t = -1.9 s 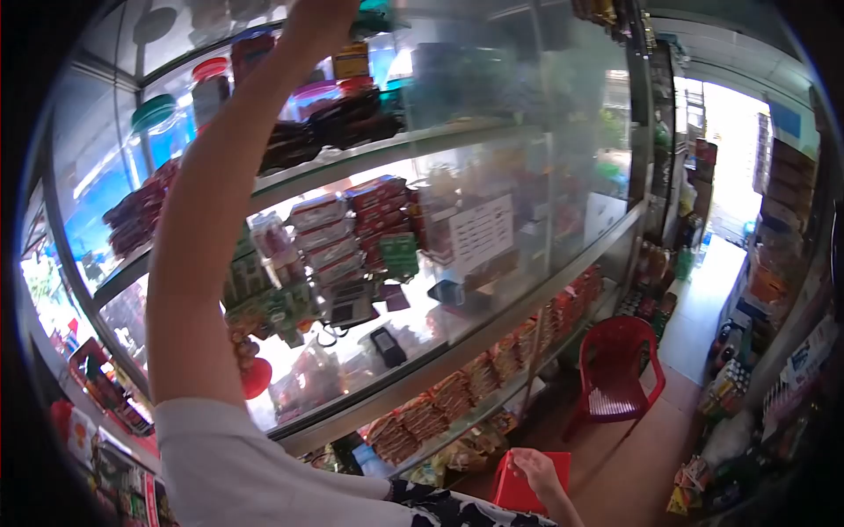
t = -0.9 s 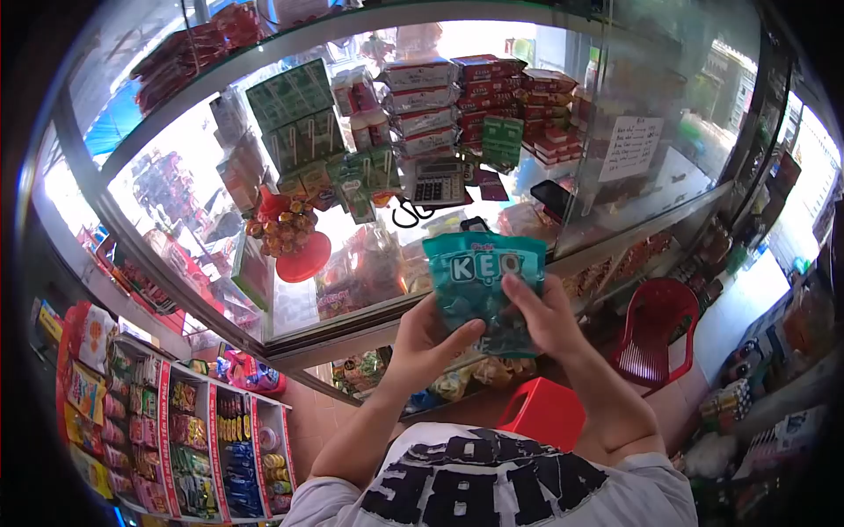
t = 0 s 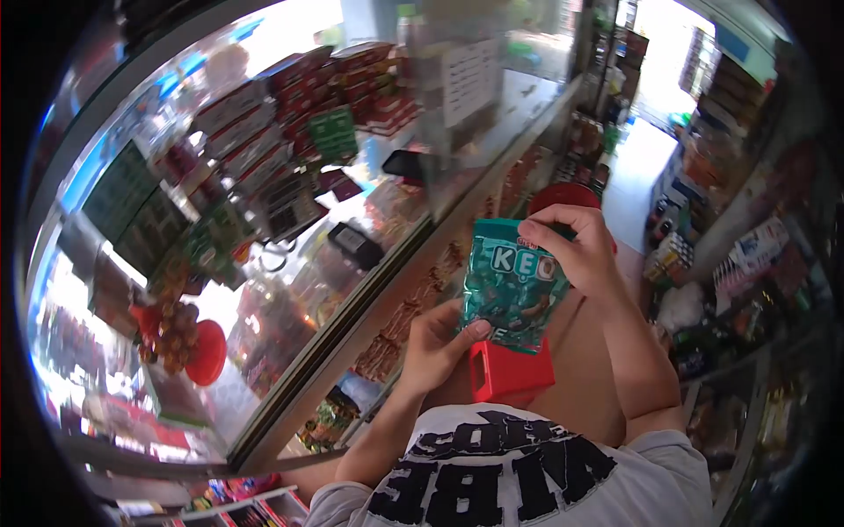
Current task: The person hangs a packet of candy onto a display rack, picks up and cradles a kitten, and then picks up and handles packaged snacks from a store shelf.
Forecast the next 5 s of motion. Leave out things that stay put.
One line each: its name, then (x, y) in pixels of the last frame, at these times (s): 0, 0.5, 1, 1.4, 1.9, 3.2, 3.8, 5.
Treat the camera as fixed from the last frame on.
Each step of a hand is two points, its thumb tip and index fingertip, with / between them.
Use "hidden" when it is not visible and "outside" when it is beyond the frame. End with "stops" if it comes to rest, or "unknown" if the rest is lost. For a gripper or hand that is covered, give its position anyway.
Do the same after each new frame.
teal KEO candy packet: (512, 285) (603, 334) (705, 423) (757, 475) hidden hidden hidden hidden
left hand: (487, 330)/(490, 313) (562, 328)/(566, 326) (696, 395)/(689, 395) unknown
right hand: (524, 230)/(521, 231) (656, 306)/(648, 311) (758, 429)/(753, 432) unknown

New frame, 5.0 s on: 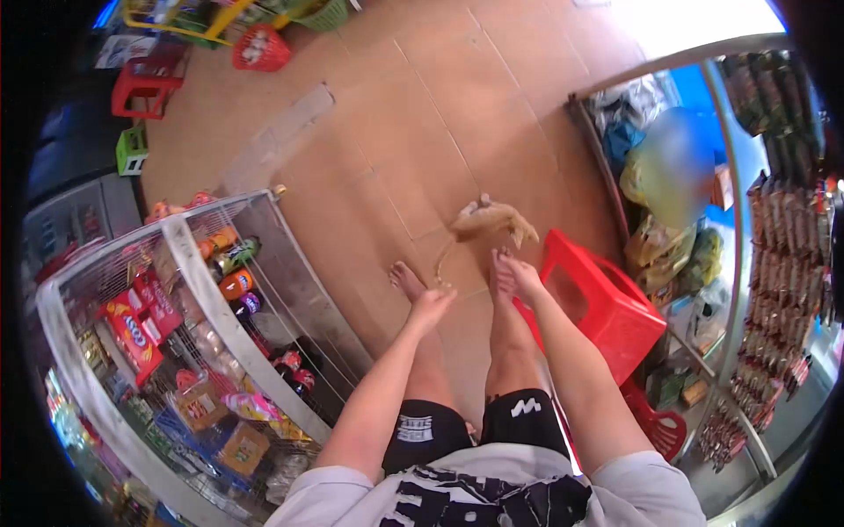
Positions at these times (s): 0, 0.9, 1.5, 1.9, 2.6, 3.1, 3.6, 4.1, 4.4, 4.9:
ginger kitten: (489, 219) (503, 211) (481, 219) (454, 268) hidden hidden hidden hidden hidden hidden
left hand: (453, 296)/(449, 304) (504, 200)/(498, 203) (470, 238)/(471, 220) (421, 267)/(469, 250) unknown
right hand: (502, 258)/(499, 261) (514, 212)/(497, 209) (470, 225)/(479, 219) (454, 281)/(467, 248) unknown

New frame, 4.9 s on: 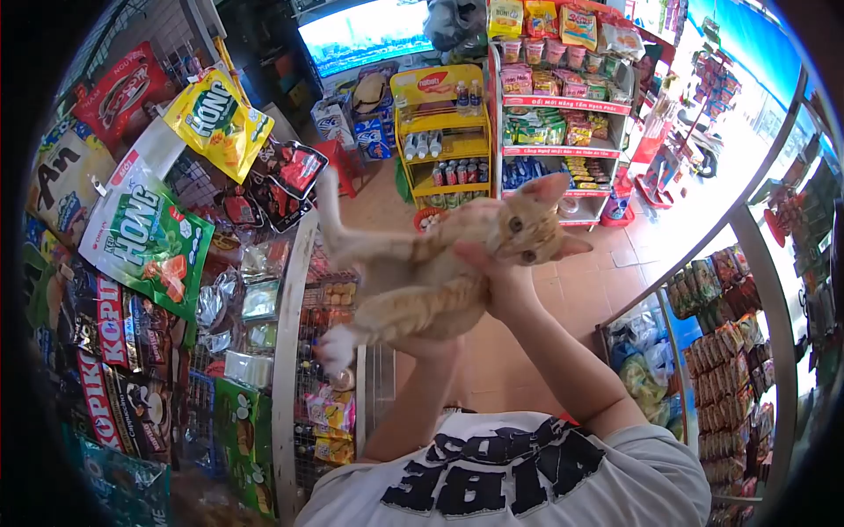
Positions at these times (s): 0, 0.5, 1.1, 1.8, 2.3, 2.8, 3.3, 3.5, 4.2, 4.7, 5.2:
ginger kitten: (442, 274) (464, 263) (447, 264) (454, 277) (474, 301) (463, 266) (461, 207) (456, 210) (455, 186) (592, 205) (757, 314)
left hand: (359, 319)/(380, 261) (365, 250)/(412, 222) (355, 281)/(390, 241) (386, 315)/(418, 277) (365, 294)/(415, 251) (361, 273)/(416, 231) (395, 187)/(436, 148) (386, 199)/(422, 165) (355, 171)/(387, 135) (509, 166)/(547, 146) (748, 256)/(764, 265)
right hand: (448, 254)/(460, 213) (509, 235)/(466, 217) (452, 260)/(468, 222) (460, 276)/(460, 237) (471, 329)/(491, 267) (453, 271)/(489, 219) (497, 190)/(491, 179) (507, 193)/(496, 185) (517, 153)/(499, 146) (661, 206)/(648, 191) (788, 346)/(786, 325)

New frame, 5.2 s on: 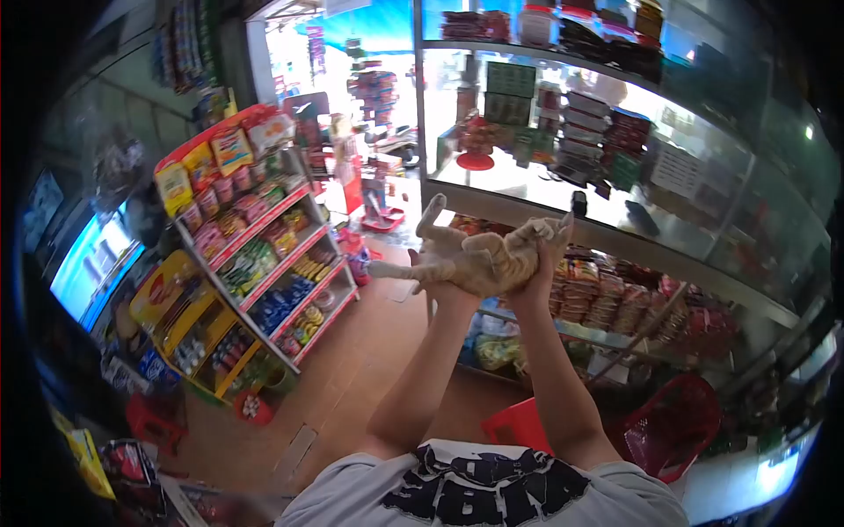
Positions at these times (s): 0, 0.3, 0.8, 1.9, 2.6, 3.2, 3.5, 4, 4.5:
ginger kitten: (485, 260) (526, 247) (511, 236) (167, 333) (143, 340) (141, 328) (145, 334) stops
left hand: (429, 242)/(455, 225) (468, 227)/(489, 215) (459, 208)/(472, 196) (137, 364)/(135, 344) (129, 387)/(124, 362) (121, 375)/(117, 350) (131, 374)/(127, 358) (127, 358)/(127, 343) (128, 368)/(122, 344)
right hand: (543, 241)/(527, 229) (579, 236)/(564, 225) (562, 226)/(550, 217) (180, 292)/(171, 297) (140, 299)/(132, 312) (143, 288)/(134, 303) (145, 273)/(139, 287) (145, 285)/(139, 294) (147, 298)/(140, 311)

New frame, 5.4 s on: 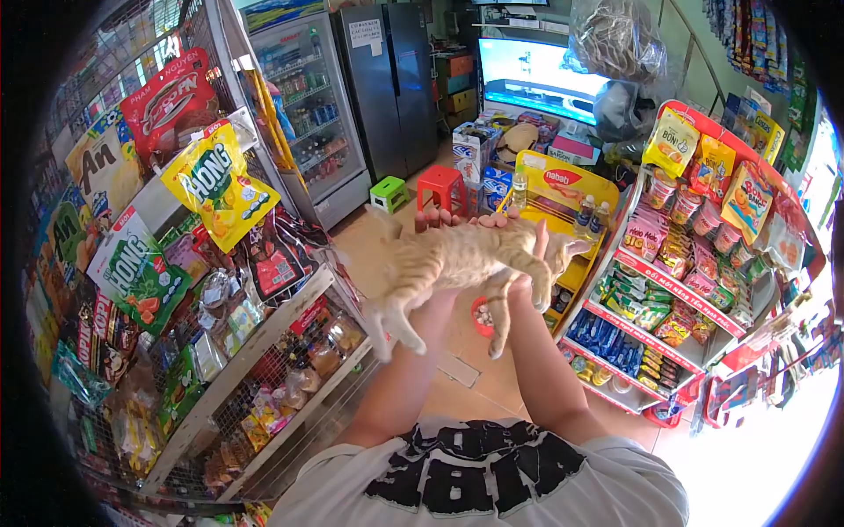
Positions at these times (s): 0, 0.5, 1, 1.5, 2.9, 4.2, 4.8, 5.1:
ginger kitten: (468, 257) (481, 311) (497, 351) (505, 400) (511, 446) (472, 419) (479, 415) (484, 409)
left hand: (406, 233)/(426, 213) (422, 253)/(466, 242) (505, 395)/(525, 398) (479, 376)/(485, 360) (507, 399)/(532, 399) (466, 394)/(475, 395) (469, 399)/(476, 401) (467, 403)/(467, 410)
right hand: (547, 221)/(514, 211) (539, 241)/(503, 231) (533, 297)/(482, 308) (511, 353)/(457, 378) (577, 396)/(549, 387) (473, 394)/(464, 396) (471, 403)/(463, 403) (474, 414)/(468, 414)

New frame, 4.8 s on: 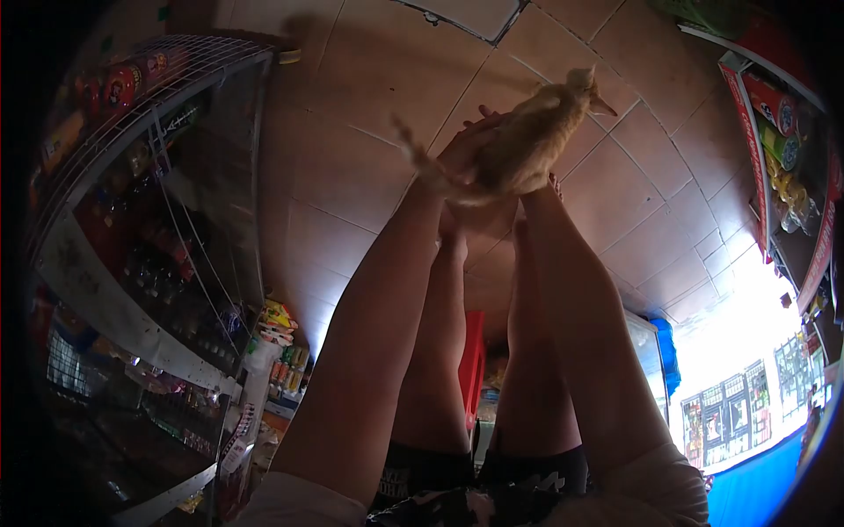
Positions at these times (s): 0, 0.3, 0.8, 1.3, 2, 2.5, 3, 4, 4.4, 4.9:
ginger kitten: (525, 138) (537, 116) (511, 88) (511, 88) (511, 88) hidden hidden hidden hidden hidden
left hand: (500, 124)/(520, 121) (491, 132)/(492, 137) (360, 292)/(361, 279) unknown
right hand: (503, 117)/(477, 109) (512, 147)/(494, 137) (600, 295)/(595, 280) unknown

